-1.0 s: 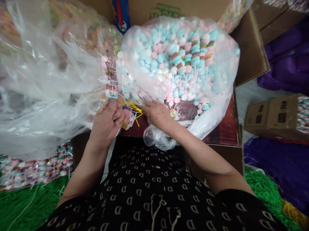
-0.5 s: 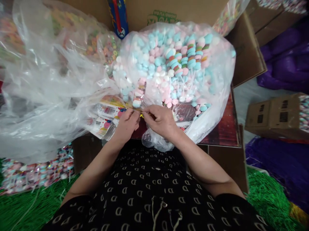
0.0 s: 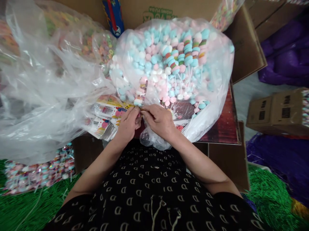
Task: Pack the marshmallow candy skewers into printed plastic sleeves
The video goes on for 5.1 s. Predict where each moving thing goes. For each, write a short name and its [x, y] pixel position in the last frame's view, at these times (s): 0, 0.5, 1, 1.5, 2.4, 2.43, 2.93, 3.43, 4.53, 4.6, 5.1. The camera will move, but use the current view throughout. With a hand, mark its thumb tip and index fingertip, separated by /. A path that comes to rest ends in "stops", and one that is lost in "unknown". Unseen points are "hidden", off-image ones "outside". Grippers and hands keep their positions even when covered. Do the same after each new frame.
marshmallow skewer in printed sleeve: [143, 95] [152, 98] [163, 109] [152, 94] [153, 99] [153, 99] [164, 103] [161, 101] [159, 100] [160, 101] [170, 106]
gold twist tie: [141, 109] [148, 114] [151, 123] [150, 112] [151, 114] [151, 114] [155, 121] [155, 118] [154, 115] [154, 115] [157, 119]
right hand: [144, 111]/[140, 114] [145, 111]/[150, 118] [152, 124]/[151, 122] [150, 112]/[153, 117] [152, 115]/[153, 119] [151, 115]/[153, 119] [156, 117]/[153, 122] [155, 114]/[158, 120] [154, 117]/[151, 117] [155, 116]/[152, 118] [156, 117]/[162, 120]

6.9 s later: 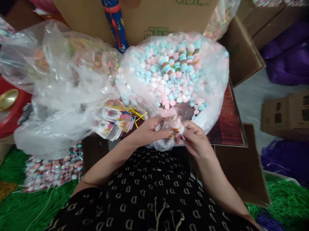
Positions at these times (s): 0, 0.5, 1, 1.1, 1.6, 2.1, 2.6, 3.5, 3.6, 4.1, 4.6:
marshmallow skewer in printed sleeve: [173, 122] [238, 160] hidden hidden hidden hidden hidden hidden hidden hidden hidden
printed plastic sleeve: hidden hidden [116, 111] [117, 113] [162, 120] [163, 121] [164, 119] [164, 113] [162, 113] [153, 105] [145, 104]
left hand: [173, 132]/[176, 125] [121, 115]/[120, 113] [119, 111]/[119, 114] [120, 112]/[121, 114] [163, 127]/[168, 114] [160, 125]/[160, 121] [157, 118]/[151, 123] [158, 113]/[152, 122] [157, 113]/[150, 122] [143, 98]/[141, 111] [137, 101]/[136, 110]
right hand: [182, 129]/[180, 132] [238, 171]/[238, 172] [248, 159]/[254, 158] [257, 151]/[261, 152] [161, 120]/[154, 119] [167, 122]/[167, 125] [169, 118]/[171, 122] [169, 111]/[171, 119] [167, 111]/[168, 116] [169, 86]/[168, 96] [178, 84]/[175, 88]

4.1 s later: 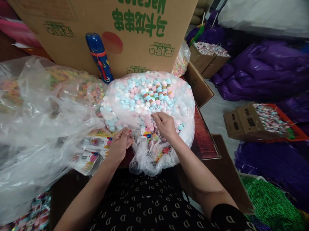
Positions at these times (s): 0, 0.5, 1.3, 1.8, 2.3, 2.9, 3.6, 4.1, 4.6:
printed plastic sleeve: [139, 132] [132, 131] [137, 133] [138, 135] [145, 142] [147, 146] [145, 137] [140, 136] [136, 131]
pastel marshmallow skewer: hidden [156, 105] [163, 137] [163, 138] [163, 143] [157, 147] [154, 141] [148, 141] [144, 138]
left hand: [130, 127]/[128, 138] [123, 128]/[123, 138] [130, 127]/[127, 139] [132, 129]/[130, 141] [138, 137]/[135, 146] [143, 141]/[143, 143] [127, 130]/[143, 121] [140, 134]/[143, 124] [149, 133]/[152, 136]
right hand: [152, 114]/[152, 121] [159, 111]/[157, 114] [177, 142]/[174, 143] [175, 146]/[173, 145] [176, 147]/[174, 148] [172, 151]/[170, 152] [168, 148]/[164, 151] [161, 151]/[156, 150] [156, 152]/[151, 151]

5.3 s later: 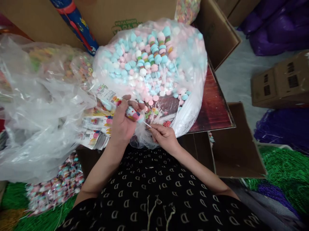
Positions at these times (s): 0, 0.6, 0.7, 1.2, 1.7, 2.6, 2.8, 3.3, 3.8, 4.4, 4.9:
printed plastic sleeve: [117, 103] [118, 104] [119, 104] [123, 105] [122, 107] [137, 97] [142, 99] [148, 102] [149, 103] [151, 105] [153, 104]
pastel marshmallow skewer: [127, 110] [129, 111] [130, 111] [132, 112] [131, 113] [138, 101] [143, 103] [147, 106] [149, 107] [150, 108] [152, 107]
left hand: [124, 98]/[130, 98] [120, 99]/[128, 96] [121, 96]/[126, 98] [135, 101]/[138, 109] [125, 99]/[129, 96] [147, 114]/[148, 114] [150, 117]/[150, 119] [152, 119]/[149, 122] [154, 119]/[149, 124] [150, 114]/[149, 122] [152, 118]/[150, 121]
right hand: [149, 129]/[145, 128] [149, 129]/[146, 129] [151, 127]/[148, 125] [152, 126]/[149, 131] [151, 127]/[149, 126] [155, 121]/[150, 121] [154, 114]/[149, 115] [152, 116]/[149, 118] [154, 117]/[152, 119] [153, 121]/[153, 124] [153, 119]/[154, 121]

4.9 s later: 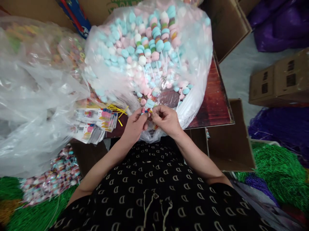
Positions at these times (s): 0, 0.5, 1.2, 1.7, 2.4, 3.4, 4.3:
printed plastic sleeve: [152, 97] [151, 96] [151, 96] [151, 96] [151, 95] [154, 97] [138, 77]
pastel marshmallow skewer: [151, 101] [150, 100] [150, 100] [150, 100] [150, 99] [152, 101] [141, 86]
left hand: [151, 113]/[149, 115] [152, 112]/[150, 115] [150, 113]/[149, 116] [151, 112]/[149, 116] [152, 112]/[149, 116] [150, 110]/[152, 112] [141, 104]/[138, 101]
right hand: [152, 113]/[152, 116] [153, 112]/[150, 111] [152, 111]/[147, 112] [153, 111]/[149, 113] [153, 110]/[148, 111] [153, 114]/[150, 117] [149, 118]/[144, 114]

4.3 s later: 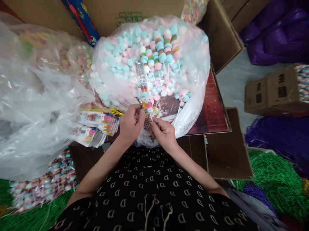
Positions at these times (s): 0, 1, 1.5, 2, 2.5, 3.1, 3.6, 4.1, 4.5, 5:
printed plastic sleeve: [142, 85] [139, 88] [140, 91] [137, 88] [137, 92] [136, 100] [134, 105] [130, 99] [132, 98] [152, 115]
pastel marshmallow skewer: [144, 93] [142, 94] [142, 94] [140, 95] [141, 97] [138, 102] [134, 105] [130, 99] [132, 98] [152, 115]
left hand: [144, 110]/[141, 107] [152, 110]/[153, 108] [149, 113]/[144, 113] [143, 111]/[142, 108] [143, 116]/[146, 117] [149, 115]/[147, 115] [151, 115]/[147, 125] [140, 105]/[149, 109] [144, 108]/[150, 118] [154, 127]/[149, 140]
right hand: [150, 123]/[146, 119] [152, 121]/[145, 120] [153, 121]/[147, 118] [152, 122]/[146, 119] [152, 121]/[146, 119] [152, 121]/[146, 124] [154, 121]/[150, 108] [151, 124]/[144, 114] [146, 127]/[140, 127] [148, 121]/[140, 114]

